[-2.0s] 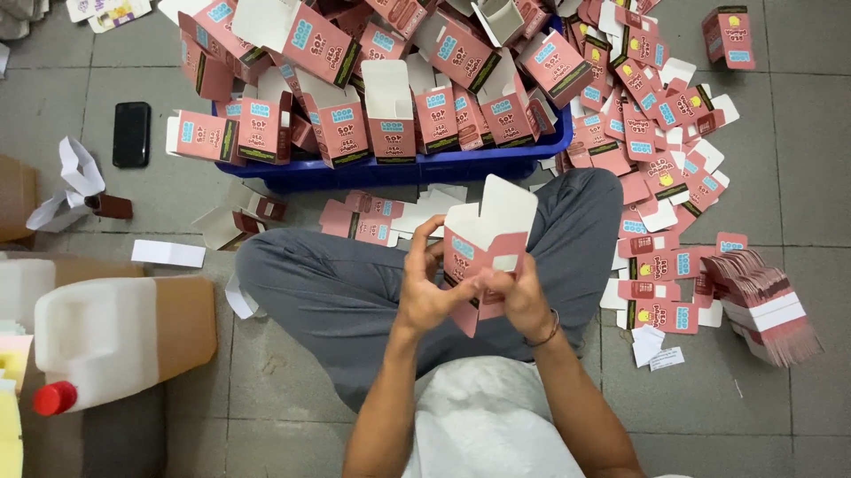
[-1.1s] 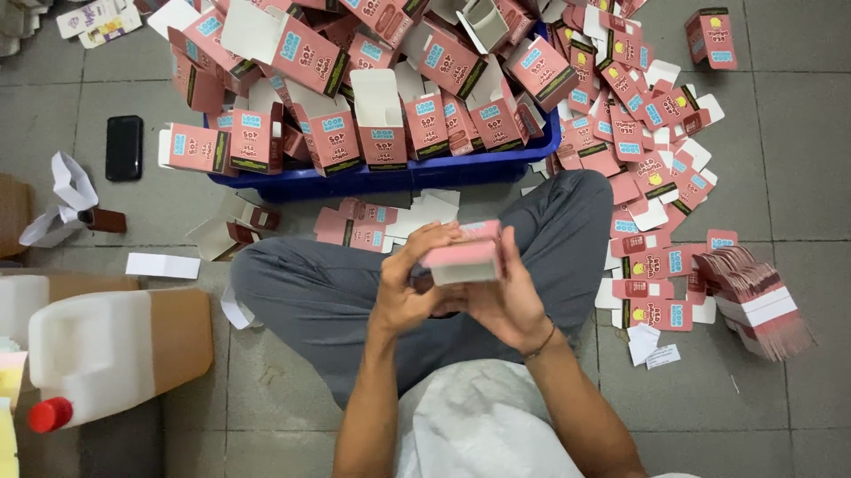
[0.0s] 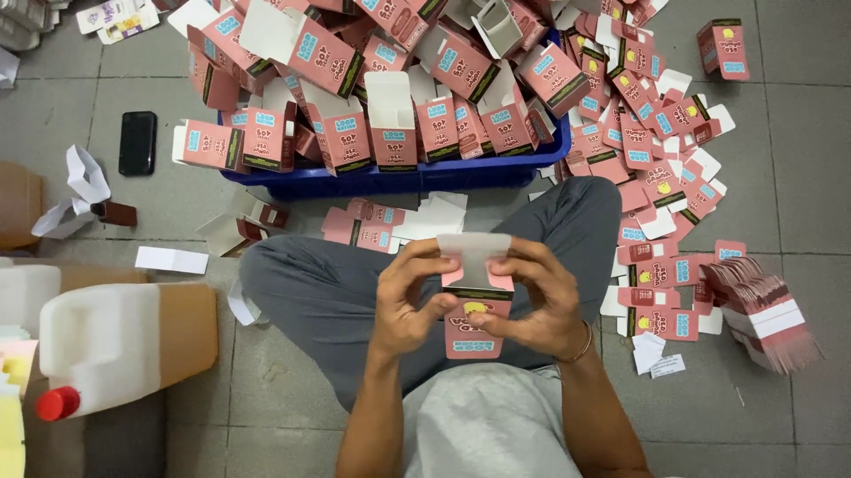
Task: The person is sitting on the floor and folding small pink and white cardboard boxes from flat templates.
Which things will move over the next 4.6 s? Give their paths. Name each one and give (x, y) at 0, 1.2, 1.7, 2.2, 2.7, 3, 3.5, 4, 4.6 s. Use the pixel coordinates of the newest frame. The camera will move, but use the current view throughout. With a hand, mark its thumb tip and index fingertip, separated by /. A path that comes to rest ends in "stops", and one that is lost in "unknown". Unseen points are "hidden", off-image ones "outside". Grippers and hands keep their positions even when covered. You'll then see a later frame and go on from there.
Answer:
pink cardboard box: (475, 303) (469, 308) (475, 312) (483, 312) (480, 315) (493, 313) (510, 263) (568, 263) (567, 254)
left hand: (456, 299)/(455, 265) (459, 266)/(463, 261) (474, 284)/(474, 269) (487, 290)/(483, 274) (488, 287)/(483, 281) (468, 353)/(463, 239) (491, 290)/(484, 247) (476, 235)/(461, 212) (456, 238)/(430, 196)
right hand: (475, 318)/(498, 270) (464, 317)/(505, 261) (476, 316)/(497, 271) (479, 309)/(500, 274) (481, 305)/(501, 283) (492, 270)/(511, 221) (564, 245)/(519, 247) (581, 270)/(594, 261) (551, 257)/(575, 245)

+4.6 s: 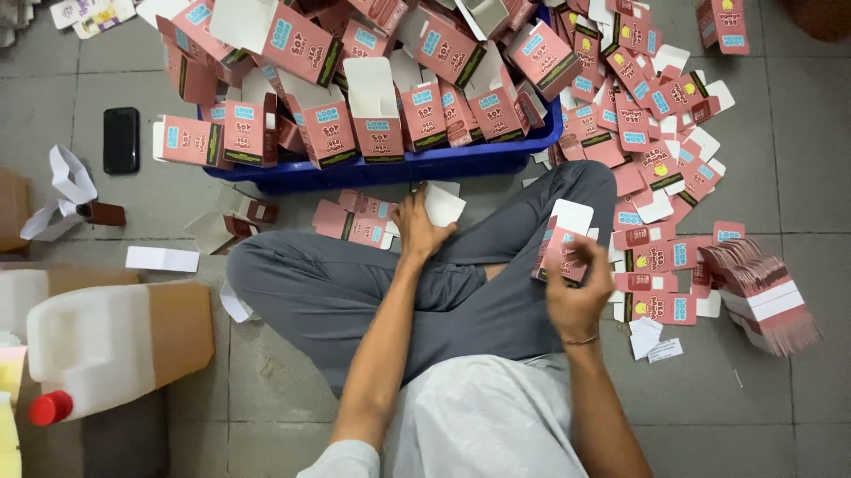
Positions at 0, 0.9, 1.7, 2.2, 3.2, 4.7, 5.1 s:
pink cardboard box: (564, 246) (568, 248) (568, 248) (568, 248) (568, 248) (489, 275) (498, 272)
white cardboard insert: (443, 204) (455, 261) (462, 272) (459, 255) (442, 270) (487, 273) (502, 280)
left hand: (453, 227)/(425, 184) (447, 265)/(445, 229) (458, 312)/(444, 240) (453, 281)/(446, 265) (443, 284)/(429, 246) (500, 304)/(478, 243) (526, 311)/(515, 267)
right hand: (547, 249)/(572, 237) (473, 258)/(475, 240) (479, 268)/(478, 243) (469, 292)/(481, 261) (572, 256)/(598, 255) (464, 302)/(488, 266) (485, 321)/(494, 263)

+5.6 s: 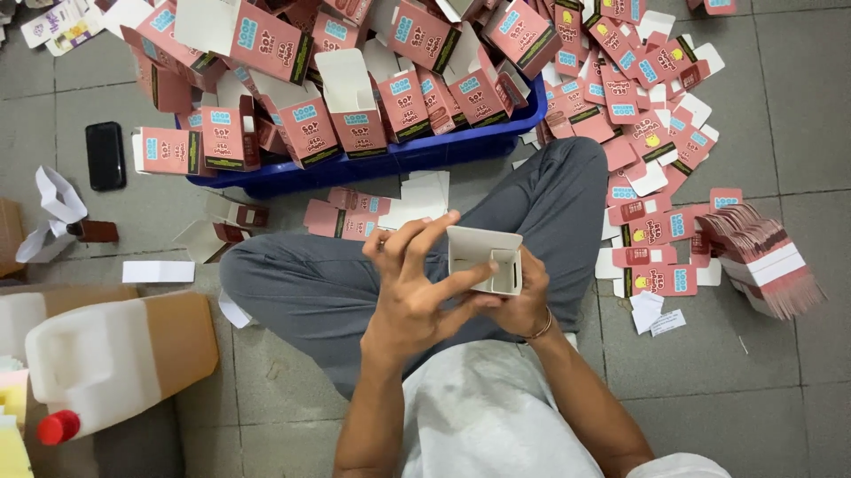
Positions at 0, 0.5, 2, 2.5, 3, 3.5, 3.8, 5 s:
pink cardboard box: (484, 263) (478, 244) hidden hidden hidden hidden hidden hidden
white cardboard insert: (481, 270) (475, 240) hidden hidden hidden hidden hidden hidden
pink cardboard box: (346, 214) (346, 214) (346, 214) (346, 214) (344, 214) (355, 207) (373, 204) (421, 250)
left hand: (500, 292)/(498, 266) (467, 294)/(429, 212) (468, 221)/(466, 199) (440, 235)/(434, 245) (368, 207)/(367, 194) (373, 201)/(380, 184) (404, 235)/(388, 169) (451, 293)/(412, 213)
right hand: (464, 300)/(483, 256) (448, 293)/(498, 223) (507, 237)/(513, 218) (513, 232)/(524, 217) (526, 233)/(538, 213) (522, 228)/(535, 210) (522, 233)/(534, 215) (444, 302)/(456, 263)

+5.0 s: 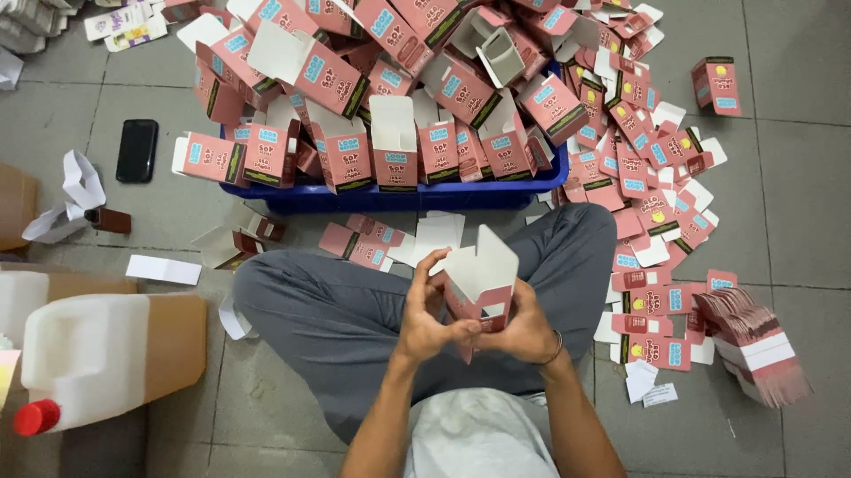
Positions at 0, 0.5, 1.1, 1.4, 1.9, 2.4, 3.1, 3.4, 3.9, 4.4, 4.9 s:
pink cardboard box: (479, 289) (502, 278) (460, 289) (468, 311) (473, 353) (468, 352) (472, 351) (475, 353) (479, 347) (489, 349) (495, 352)
left hand: (483, 333)/(449, 252) (481, 325)/(474, 269) (461, 314)/(436, 254) (459, 323)/(432, 279) (467, 322)/(460, 299) (465, 315)/(462, 300) (456, 298)/(462, 292) (461, 301)/(466, 297) (484, 302)/(482, 295) (497, 330)/(492, 301) (493, 333)/(487, 305)
right hand: (466, 342)/(481, 305) (540, 253)/(482, 249) (480, 324)/(517, 283) (471, 336)/(493, 291) (480, 349)/(502, 314) (472, 338)/(485, 317) (479, 349)/(500, 291) (476, 347)/(495, 300) (472, 345)/(496, 297) (482, 343)/(506, 307) (495, 333)/(507, 308)

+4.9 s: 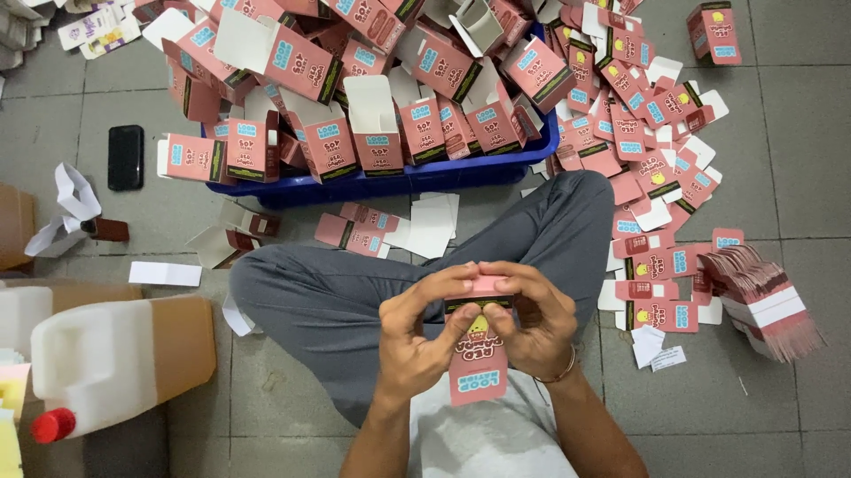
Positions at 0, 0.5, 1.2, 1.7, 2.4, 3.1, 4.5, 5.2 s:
pink cardboard box: (477, 339) (478, 340) (539, 268) (560, 250) stops
white cardboard insert: (429, 228) (429, 228) (429, 228) (430, 223) (464, 271) (406, 239) (458, 272) (455, 271)
left hand: (480, 316)/(472, 288) (482, 306)/(481, 281) (518, 301)/(515, 251) (428, 247)/(405, 223) (454, 267)/(460, 253) (391, 235)/(386, 225) (439, 275)/(436, 242) (456, 305)/(440, 279)
right hand: (485, 314)/(496, 289) (494, 296)/(501, 290) (550, 293)/(555, 266) (585, 239)/(617, 225) (468, 266)/(470, 245) (448, 214)/(454, 200) (479, 247)/(474, 232) (475, 318)/(482, 272)

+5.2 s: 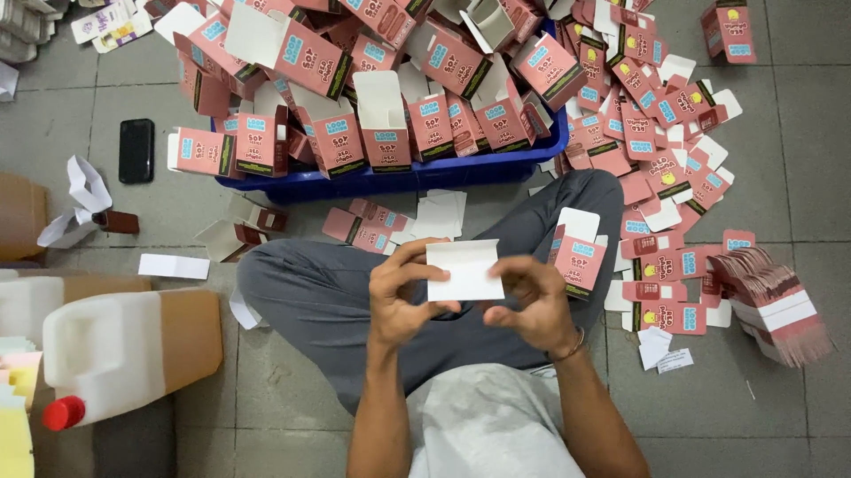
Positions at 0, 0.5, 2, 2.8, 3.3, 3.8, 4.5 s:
pink cardboard box: (576, 255) (576, 255) (498, 265) (503, 281) (506, 285) (517, 306) (536, 264)
white cardboard insert: (464, 271) (470, 279) (468, 250) (516, 281) (514, 286) (518, 309) (538, 270)
left hand: (464, 305)/(449, 279) (471, 307)/(438, 248) (478, 286)/(438, 214) (532, 320)/(520, 278) (523, 312)/(515, 283) (502, 350)/(457, 281) (508, 304)/(502, 247)
right hand: (483, 319)/(491, 273) (491, 291)/(526, 266) (481, 301)/(524, 251) (470, 315)/(515, 265) (490, 314)/(521, 265) (494, 320)/(534, 288) (520, 313)/(545, 274)

